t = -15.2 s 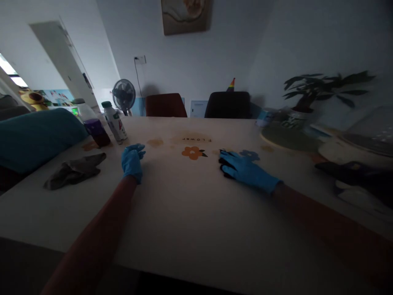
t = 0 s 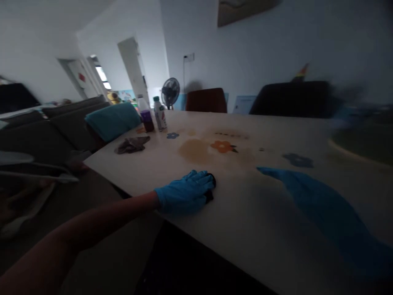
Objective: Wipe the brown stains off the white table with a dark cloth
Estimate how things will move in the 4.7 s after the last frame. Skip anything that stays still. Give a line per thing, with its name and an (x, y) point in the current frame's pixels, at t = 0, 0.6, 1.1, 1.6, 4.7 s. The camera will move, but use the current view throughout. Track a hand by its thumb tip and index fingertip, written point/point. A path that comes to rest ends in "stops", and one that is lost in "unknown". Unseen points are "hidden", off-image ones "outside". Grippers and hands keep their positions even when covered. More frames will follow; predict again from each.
small black wiping cloth: (209, 189) (281, 185) (276, 147) (293, 153) hidden
left hand: (206, 200)/(215, 185) (282, 191)/(285, 180) (279, 148)/(276, 147) (292, 155)/(293, 156) unknown

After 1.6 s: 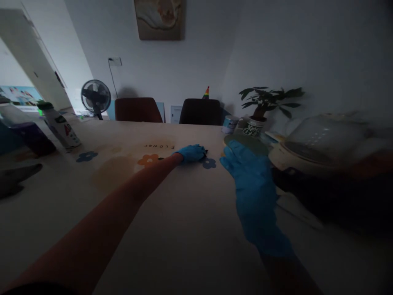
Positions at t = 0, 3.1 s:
right hand: (255, 151)/(239, 146) (267, 148)/(238, 146)

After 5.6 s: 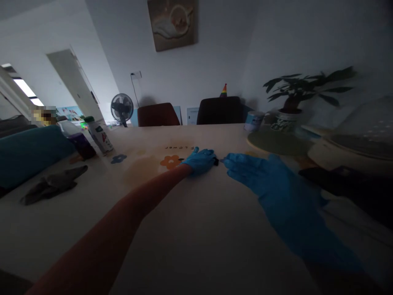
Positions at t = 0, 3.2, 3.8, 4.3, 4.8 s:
small black wiping cloth: (215, 161) (211, 161) (193, 177) (141, 195) (205, 215)
left hand: (212, 161)/(214, 159) (210, 160)/(209, 159) (191, 178)/(196, 178) (136, 198)/(149, 186) (204, 216)/(214, 200)

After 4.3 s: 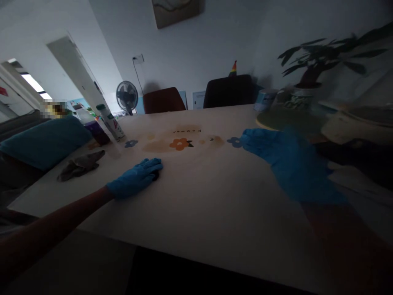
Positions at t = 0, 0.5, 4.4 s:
small black wiping cloth: (155, 174) (213, 188) (209, 161)
left hand: (152, 175)/(161, 167) (213, 188)/(222, 176) (208, 160)/(212, 161)

